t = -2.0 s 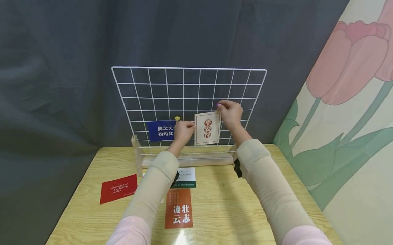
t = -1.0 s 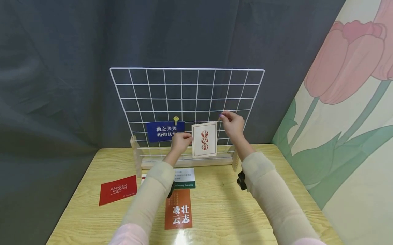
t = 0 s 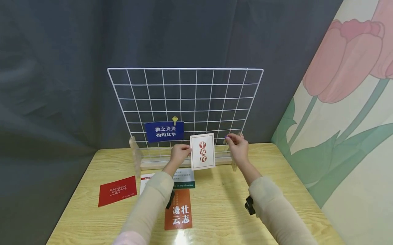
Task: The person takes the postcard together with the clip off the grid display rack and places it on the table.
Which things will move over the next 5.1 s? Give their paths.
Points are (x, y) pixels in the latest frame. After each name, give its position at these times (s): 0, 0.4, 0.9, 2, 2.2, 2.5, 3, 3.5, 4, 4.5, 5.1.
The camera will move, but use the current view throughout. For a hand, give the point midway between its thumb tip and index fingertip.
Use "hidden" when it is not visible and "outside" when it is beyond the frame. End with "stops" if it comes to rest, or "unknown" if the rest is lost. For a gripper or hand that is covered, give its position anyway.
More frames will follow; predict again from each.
white postcard with red characters: (203, 151) (204, 156) (206, 164) (207, 182) (208, 183) (208, 185) (209, 190) stops
purple heart wooden clip: (227, 139) (230, 144) (235, 154) (254, 181) (258, 186) (264, 193) (272, 202) (282, 212) stops
left hand: (196, 149) (198, 154) (201, 160) (203, 176) (204, 177) (203, 180) (203, 184) (202, 186) (203, 186) (201, 187) (199, 187)
right hand: (231, 137) (234, 144) (241, 153) (259, 179) (263, 185) (269, 192) (278, 200) (287, 212) stops

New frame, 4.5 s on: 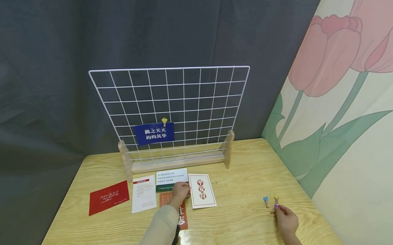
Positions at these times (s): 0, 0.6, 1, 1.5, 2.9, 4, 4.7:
left hand: (195, 187) (193, 187) (194, 187) (193, 187) (180, 183) (159, 172) (143, 157)
right hand: (282, 208) (281, 207) (283, 206) (284, 205) (275, 189) (247, 166) (232, 147)

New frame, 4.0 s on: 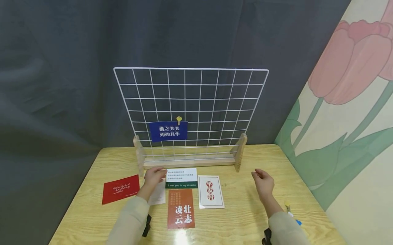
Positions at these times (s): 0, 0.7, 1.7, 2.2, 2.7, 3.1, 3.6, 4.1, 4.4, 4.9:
left hand: (170, 169) (156, 153) (155, 139) (155, 136) stops
right hand: (258, 171) (244, 151) (217, 129) (197, 121) (187, 118) (184, 119) stops

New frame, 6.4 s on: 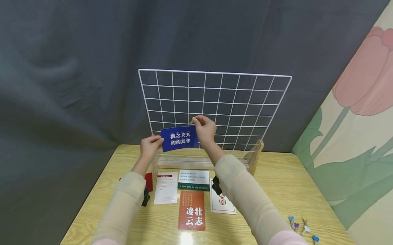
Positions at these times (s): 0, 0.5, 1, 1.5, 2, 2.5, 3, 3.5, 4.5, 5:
blue postcard with white characters: (180, 138) (175, 144) (172, 147) (169, 152) (168, 157) (163, 164) (159, 173) (154, 182) (144, 198) (135, 205)
yellow heart wooden clip: (193, 120) (197, 126) (202, 135) (209, 145) (222, 156) (233, 163) (244, 175) (253, 186) (281, 209) (293, 229)
left hand: (167, 138) (162, 143) (158, 148) (155, 152) (155, 158) (151, 165) (146, 173) (139, 181) (131, 194) (124, 202)
right hand: (198, 119) (203, 124) (209, 134) (216, 145) (227, 155) (238, 164) (247, 175) (260, 186) (291, 210) (302, 223)

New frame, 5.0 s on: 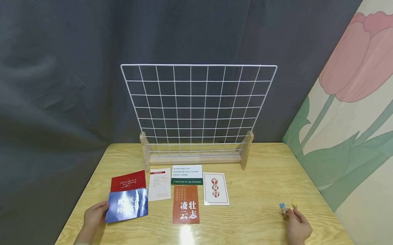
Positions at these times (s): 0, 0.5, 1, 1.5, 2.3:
yellow heart wooden clip: (286, 215) (290, 219) (292, 220) (294, 222) (295, 222)
left hand: (115, 203) (111, 210) (109, 213) (105, 210) (100, 205)
right hand: (294, 209) (302, 216) (304, 221) (306, 222) (313, 218)

